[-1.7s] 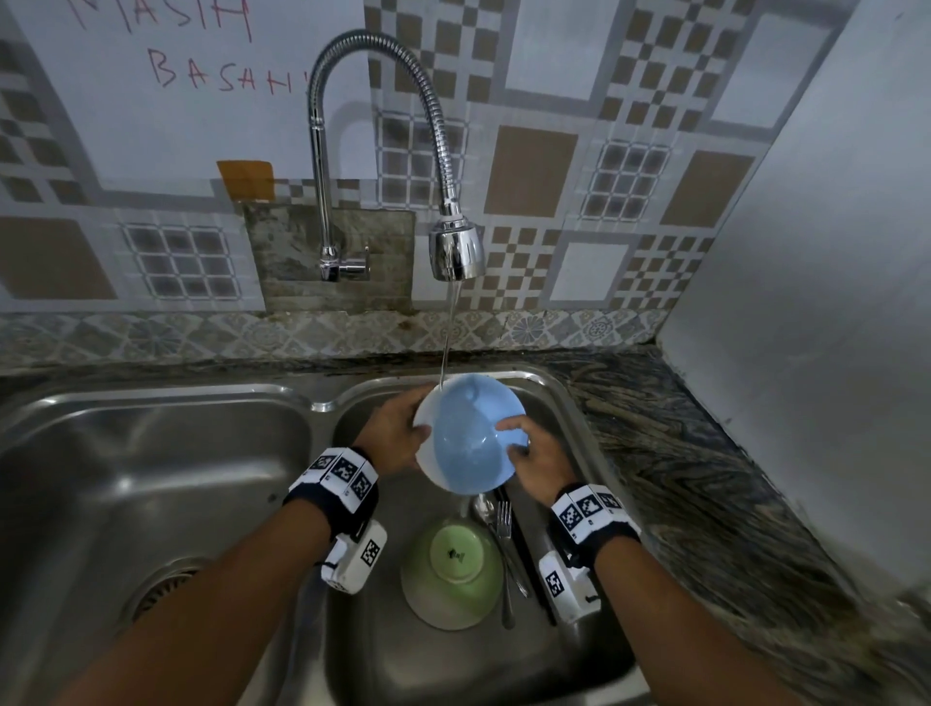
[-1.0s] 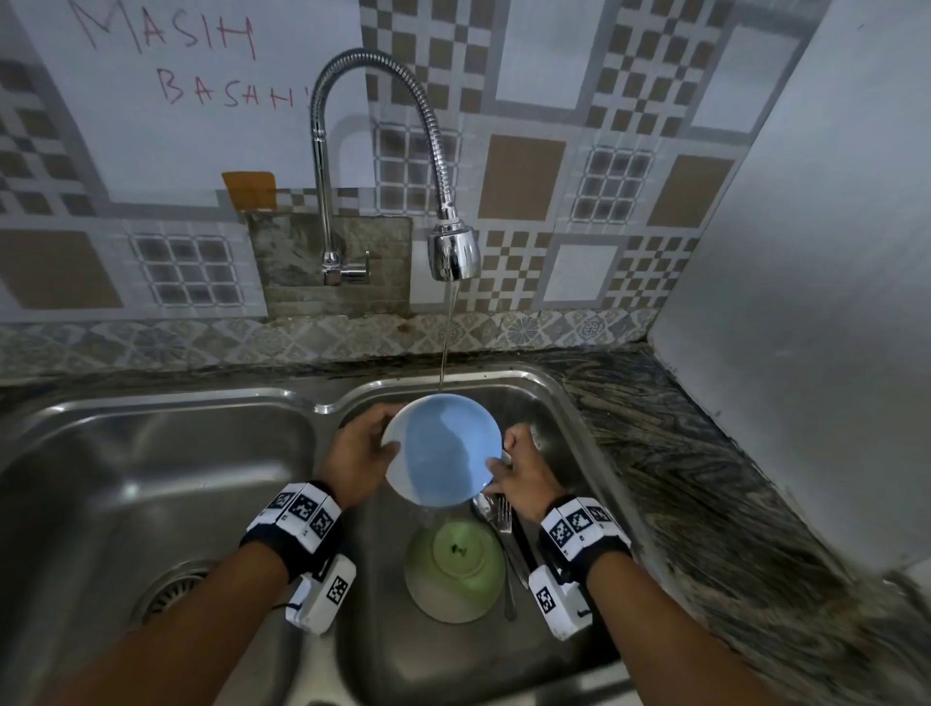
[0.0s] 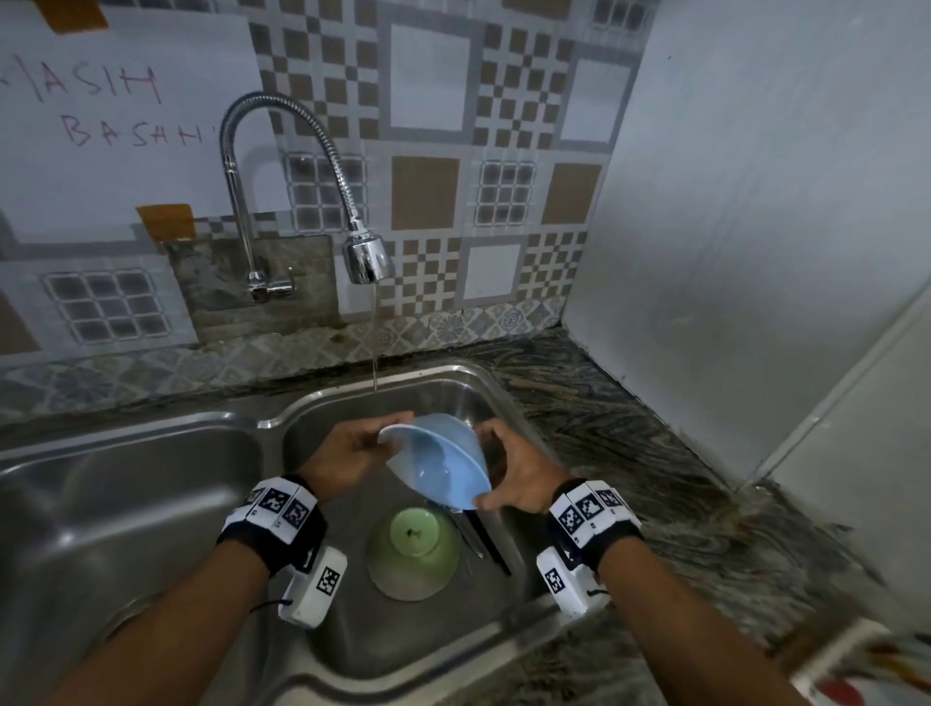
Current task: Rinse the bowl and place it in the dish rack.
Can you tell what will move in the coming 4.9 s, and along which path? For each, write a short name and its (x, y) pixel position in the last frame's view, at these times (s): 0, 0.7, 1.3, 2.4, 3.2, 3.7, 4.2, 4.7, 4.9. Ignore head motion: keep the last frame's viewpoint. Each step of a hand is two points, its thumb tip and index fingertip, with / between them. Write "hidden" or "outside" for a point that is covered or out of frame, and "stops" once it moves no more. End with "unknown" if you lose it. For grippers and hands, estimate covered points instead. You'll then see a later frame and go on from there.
light blue bowl: (438, 460) (660, 590) outside outside outside outside hidden hidden hidden
left hand: (406, 451)/(418, 415) (645, 534)/(615, 533) outside outside outside outside (419, 487)/(428, 476) (412, 517)/(385, 509) (416, 522)/(383, 508)
right hand: (477, 508)/(472, 440) (657, 613)/(653, 542) outside outside outside outside (492, 540)/(491, 520) (437, 510)/(437, 495) (428, 521)/(434, 498)

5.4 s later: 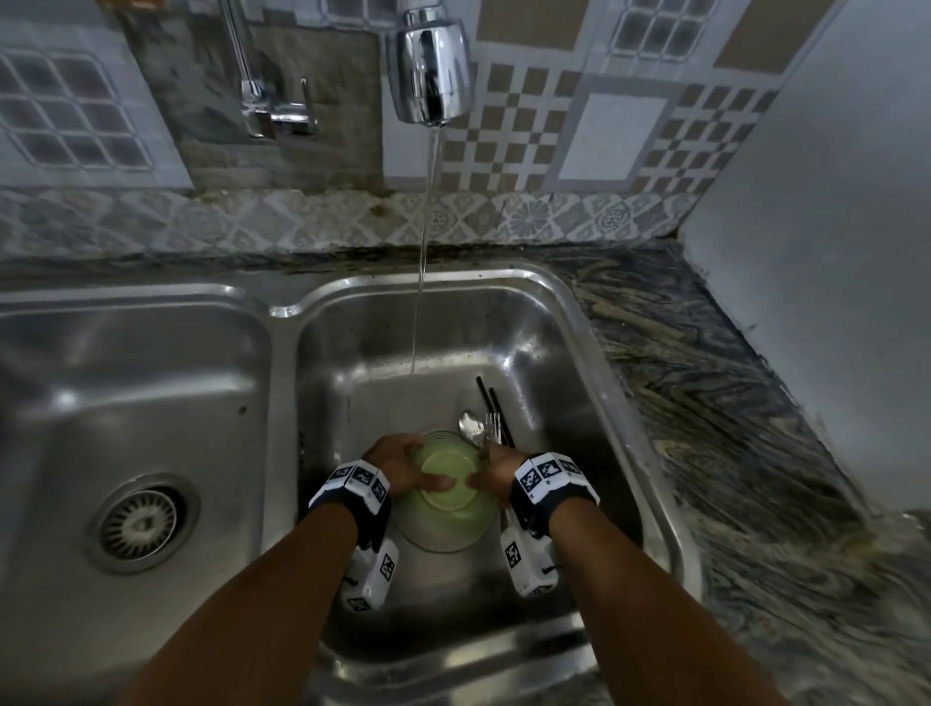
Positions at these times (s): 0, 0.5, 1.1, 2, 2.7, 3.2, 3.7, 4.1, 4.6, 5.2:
light green bowl: (445, 492) (453, 509) (458, 507) (437, 371) (415, 349) (374, 349) (416, 346) (433, 352) (462, 348) (376, 339)
left hand: (454, 482)/(424, 442) (459, 501)/(445, 458) (464, 501)/(459, 457) (441, 369)/(413, 319) (414, 317)/(390, 310) (349, 316)/(353, 337) (378, 317)/(396, 343) (384, 352)/(393, 293) (419, 332)/(431, 274) (326, 340)/(317, 285)
right hand: (466, 483)/(483, 449) (478, 497)/(491, 473) (485, 497)/(488, 462) (455, 354)/(473, 328) (462, 352)/(455, 311) (431, 357)/(423, 313) (469, 313)/(471, 335) (479, 328)/(485, 337) (503, 344)/(519, 305) (446, 337)/(431, 297)

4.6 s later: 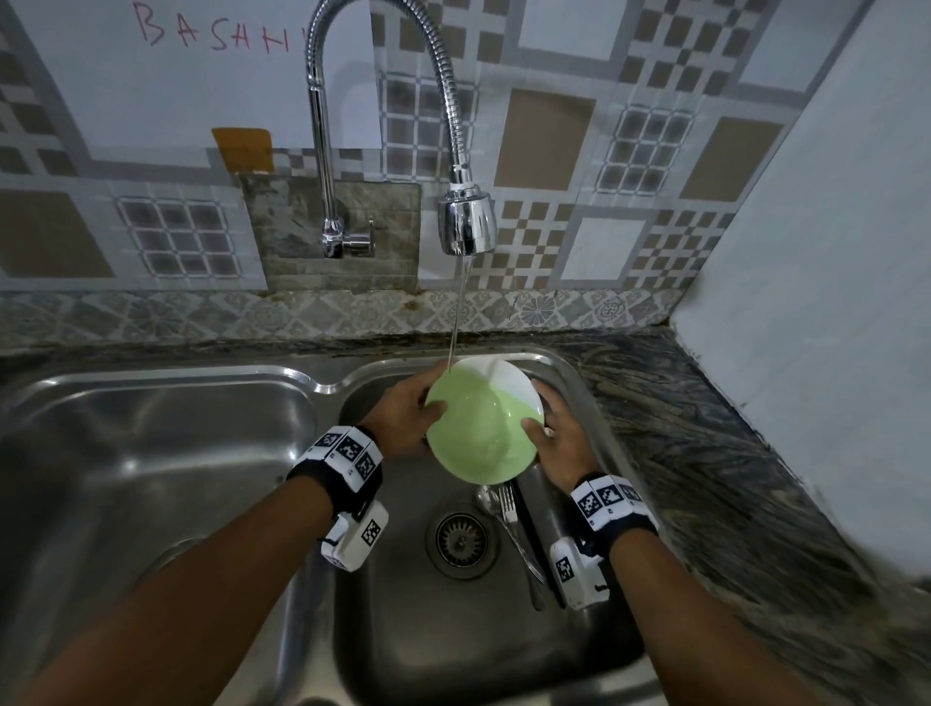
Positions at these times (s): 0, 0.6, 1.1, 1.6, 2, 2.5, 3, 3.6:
light green bowl: (483, 421) (413, 411) (452, 446) (537, 492) (643, 530) outside outside hidden
left hand: (447, 406)/(457, 358) (369, 413)/(367, 367) (410, 430)/(414, 391) (502, 456)/(507, 427) (594, 490)/(603, 475) outside outside unknown
right hand: (519, 417)/(531, 384) (470, 410)/(458, 377) (502, 469)/(498, 411) (581, 557)/(593, 465) (689, 645)/(712, 534) outside unknown

